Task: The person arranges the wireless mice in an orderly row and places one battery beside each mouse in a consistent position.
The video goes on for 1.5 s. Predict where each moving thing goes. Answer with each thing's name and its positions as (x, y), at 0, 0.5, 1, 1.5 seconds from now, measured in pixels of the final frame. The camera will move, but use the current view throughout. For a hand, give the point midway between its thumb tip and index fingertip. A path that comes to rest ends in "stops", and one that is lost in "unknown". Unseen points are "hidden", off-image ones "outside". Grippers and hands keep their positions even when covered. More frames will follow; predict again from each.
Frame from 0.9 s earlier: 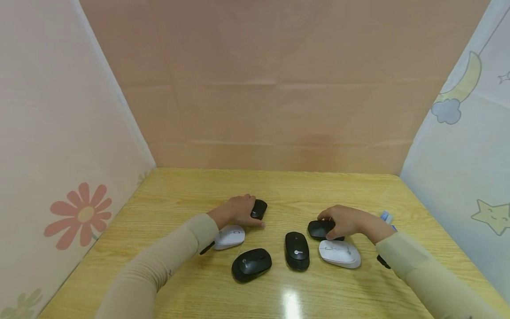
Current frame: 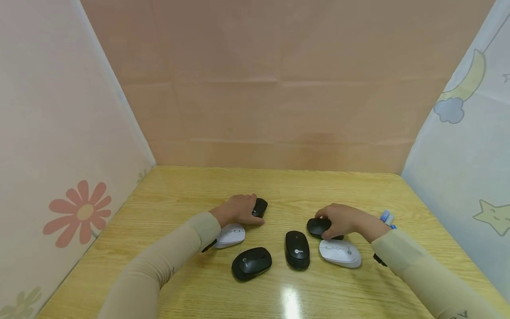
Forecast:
small black wireless mouse: (257, 210) (256, 210) (253, 203) (245, 192)
black wireless mouse: (324, 229) (317, 220) (308, 207) (298, 196)
left hand: (263, 213) (261, 212) (257, 203) (248, 190)
right hand: (324, 230) (318, 219) (311, 207) (301, 199)

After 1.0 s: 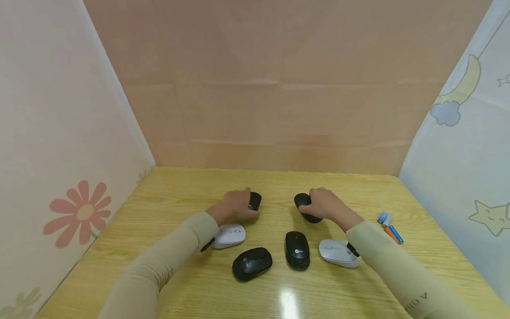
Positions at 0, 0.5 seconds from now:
small black wireless mouse: (253, 204) (245, 193)
black wireless mouse: (308, 207) (298, 197)
left hand: (257, 203) (248, 191)
right hand: (311, 208) (300, 199)

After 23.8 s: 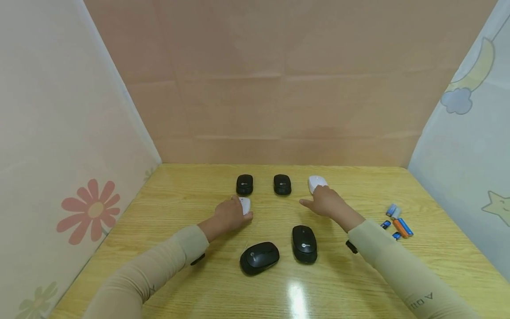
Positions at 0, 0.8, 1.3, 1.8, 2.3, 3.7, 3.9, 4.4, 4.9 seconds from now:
black mouse with white logo: (304, 244) (303, 244) (303, 243) (303, 243) (300, 240) (284, 212) (283, 211) stops
right hand: (314, 206) (306, 242) (304, 253) (306, 247) (304, 244) (287, 221) stops

